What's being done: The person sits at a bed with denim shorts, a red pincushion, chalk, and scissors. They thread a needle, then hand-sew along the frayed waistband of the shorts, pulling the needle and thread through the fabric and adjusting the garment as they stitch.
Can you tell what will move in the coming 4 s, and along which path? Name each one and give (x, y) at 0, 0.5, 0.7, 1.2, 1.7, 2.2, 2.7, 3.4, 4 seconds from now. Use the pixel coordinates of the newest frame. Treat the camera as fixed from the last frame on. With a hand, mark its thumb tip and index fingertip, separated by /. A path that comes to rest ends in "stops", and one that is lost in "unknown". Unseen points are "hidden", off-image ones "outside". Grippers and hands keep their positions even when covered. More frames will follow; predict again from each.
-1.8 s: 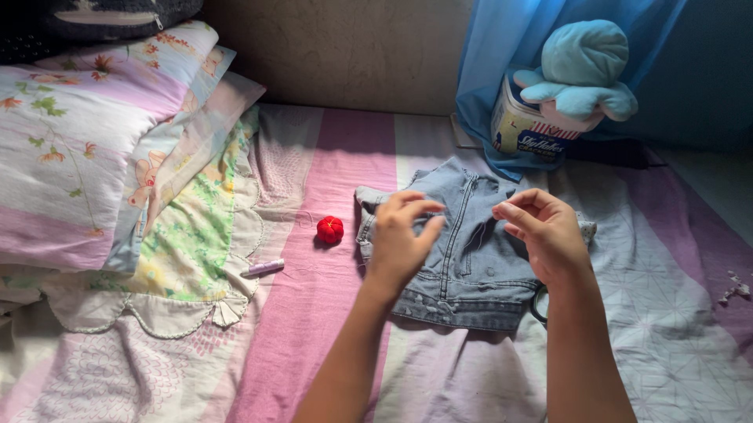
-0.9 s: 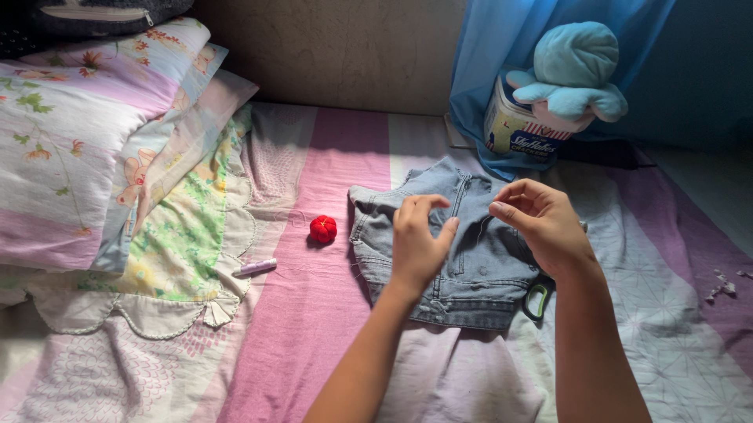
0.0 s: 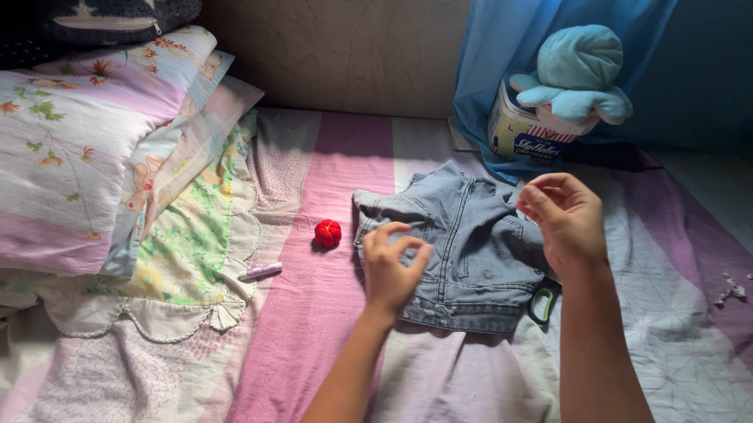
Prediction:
needle with white thread: (519, 196) (555, 196) (570, 197) (584, 217) (578, 225) (580, 215) (533, 212) (554, 214) (581, 221)
left hand: (430, 249)/(422, 251) (346, 242)/(342, 243) (334, 244)/(335, 248) (302, 242)/(306, 245) (295, 249)/(296, 248) (266, 248)/(264, 247) (419, 257)/(414, 233) (437, 269)/(434, 265) (337, 250)/(338, 246)
right hand: (528, 189)/(531, 186) (590, 185)/(594, 184) (612, 188)/(618, 188) (631, 200)/(635, 204) (611, 209)/(621, 208) (613, 204)/(622, 201) (558, 207)/(560, 203) (593, 197)/(596, 195) (622, 199)/(629, 198)

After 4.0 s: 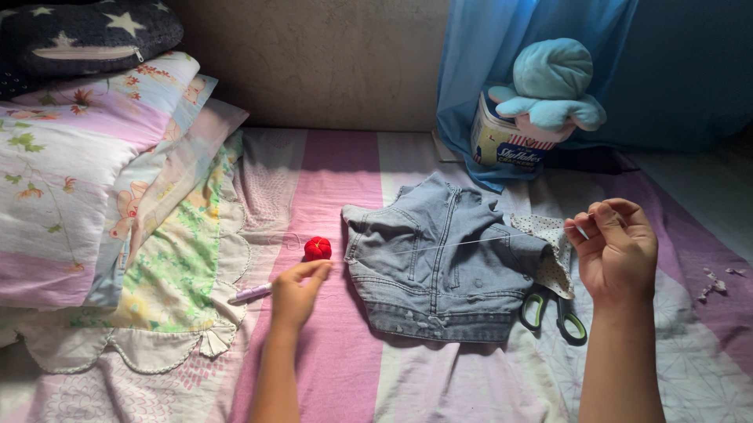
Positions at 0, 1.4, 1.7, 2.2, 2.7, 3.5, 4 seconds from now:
needle with white thread: (565, 227) (479, 250) (525, 247) (432, 253) (451, 258) (461, 227) (409, 253)
left hand: (328, 267)/(329, 263) (453, 265)/(453, 265) (411, 269)/(412, 267) (423, 257)/(421, 258) (423, 261)/(420, 263) (335, 252)/(335, 249) (399, 259)/(400, 256)
right hand: (602, 204)/(608, 202) (510, 223)/(508, 219) (561, 215)/(559, 208) (457, 261)/(449, 248) (467, 253)/(461, 255) (576, 210)/(572, 213) (433, 262)/(425, 244)

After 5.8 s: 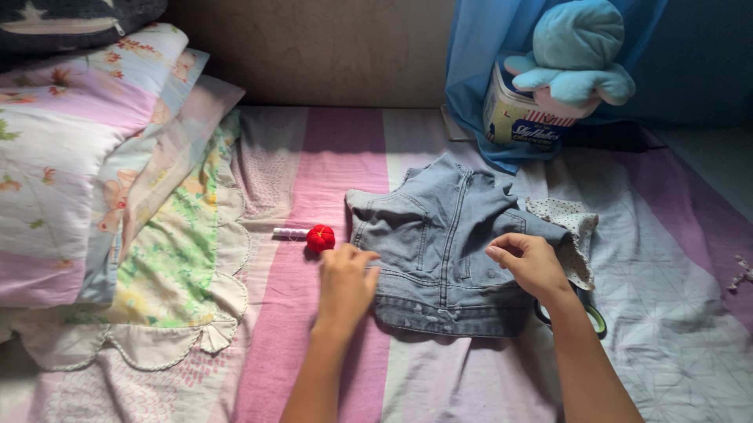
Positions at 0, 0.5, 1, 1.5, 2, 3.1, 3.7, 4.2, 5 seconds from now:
black and green scissors: (579, 308) (579, 308) (562, 293) (592, 313) (602, 327) (356, 353) (360, 348) (364, 329) (365, 331)
needle with white thread: (453, 254) (433, 264) (419, 262) (381, 270) (371, 277) (314, 280) (296, 281) (308, 273) (313, 271)
left hand: (381, 271)/(378, 257) (408, 266)/(403, 262) (414, 263)/(413, 250) (375, 275)/(374, 265) (362, 277)/(343, 244) (311, 282)/(302, 254) (295, 281)/(291, 247) (305, 275)/(298, 243) (310, 274)/(297, 231)
right hand: (489, 252)/(490, 251) (500, 260)/(499, 252) (542, 291)/(571, 290) (578, 327)/(601, 311) (618, 351)/(593, 328) (431, 292)/(385, 325) (424, 323)/(383, 354) (424, 305)/(376, 345) (400, 333)/(379, 347)

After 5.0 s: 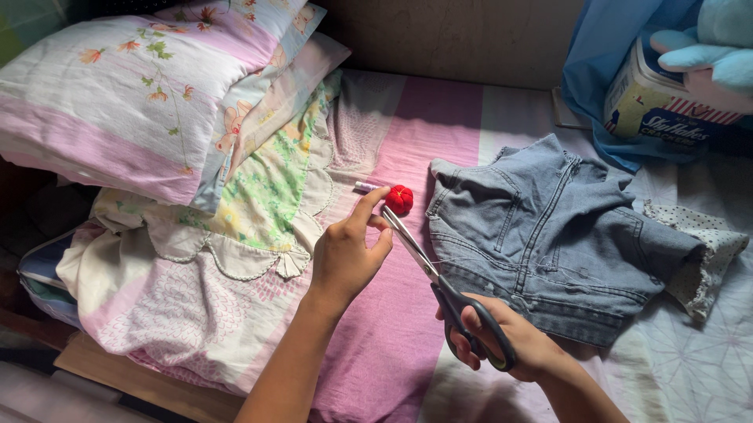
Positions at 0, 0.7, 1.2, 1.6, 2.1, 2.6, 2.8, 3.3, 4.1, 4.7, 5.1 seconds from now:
black and green scissors: (442, 289) (493, 257) (658, 297) (722, 338) (742, 354) stops
needle with white thread: (392, 228) (396, 225) (522, 248) (571, 265) (548, 261) (507, 248) (512, 249) (515, 250) (546, 201) (645, 192) (538, 202)
left hand: (388, 230)/(383, 185) (391, 229)/(381, 189) (522, 251)/(510, 220) (571, 265)/(558, 238) (540, 262)/(524, 232) (505, 253)/(493, 223) (506, 252)/(494, 224) (510, 252)/(498, 223) (453, 228)/(457, 220) (419, 203)/(419, 187) (535, 203)/(544, 199)
right hand: (471, 310)/(442, 322) (496, 282)/(489, 290) (640, 330)/(683, 320) (694, 360)/(748, 358) (559, 270)/(552, 259) (517, 248)/(512, 244) (522, 250)/(517, 245) (524, 248)/(520, 244) (635, 192)/(633, 186) (652, 192)/(653, 188) (537, 210)/(540, 200)

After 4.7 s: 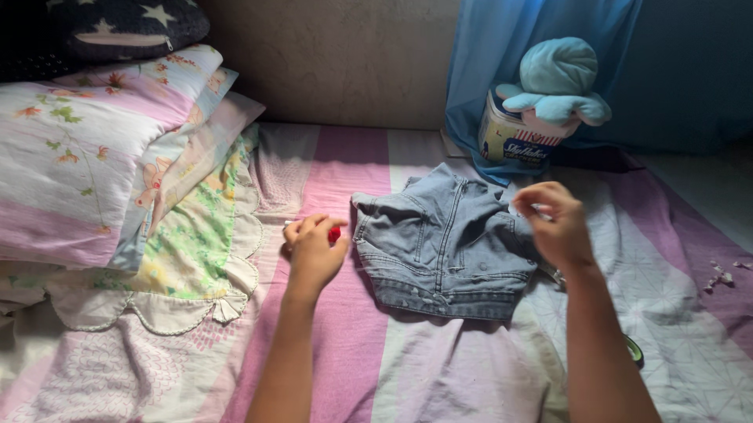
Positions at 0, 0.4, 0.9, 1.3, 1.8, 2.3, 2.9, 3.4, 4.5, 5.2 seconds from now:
needle with white thread: (513, 203) (441, 221) (432, 229) (431, 235) (437, 239) (439, 253) (436, 246) (438, 246) (441, 252) (435, 264)
left hand: (345, 238)/(344, 223) (438, 222)/(445, 219) (421, 230)/(424, 234) (423, 240)/(424, 244) (425, 235)/(424, 234) (437, 265)/(444, 254) (431, 248)/(427, 243) (428, 245)/(437, 251) (431, 249)/(438, 251) (425, 266)/(428, 262)
right hand: (517, 202)/(517, 199) (441, 228)/(442, 219) (442, 232)/(442, 224) (439, 245)/(438, 231) (443, 247)/(442, 242) (447, 257)/(432, 252) (437, 251)/(436, 245) (441, 247)/(443, 241) (442, 254)/(446, 249) (436, 270)/(444, 257)

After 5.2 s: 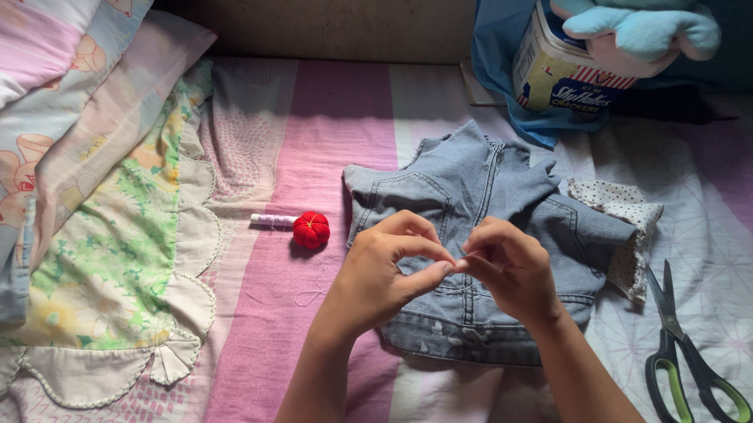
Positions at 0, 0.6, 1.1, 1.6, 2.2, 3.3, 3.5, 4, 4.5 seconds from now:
needle with white thread: (458, 262) (452, 245) (451, 245) (449, 243) (448, 243) (455, 239) (450, 243) (446, 255) (461, 259)
left hand: (447, 272)/(449, 264) (446, 247)/(446, 240) (446, 248)/(445, 240) (446, 248)/(443, 239) (440, 244)/(439, 225) (435, 249)/(436, 222) (439, 247)/(438, 237) (440, 263)/(436, 254) (460, 272)/(459, 255)
right hand: (457, 265)/(467, 248) (466, 258)/(455, 229) (459, 249)/(456, 250) (461, 247)/(454, 245) (456, 252)/(450, 247) (459, 240)/(463, 235) (456, 255)/(457, 249) (461, 263)/(445, 253) (470, 259)/(455, 259)

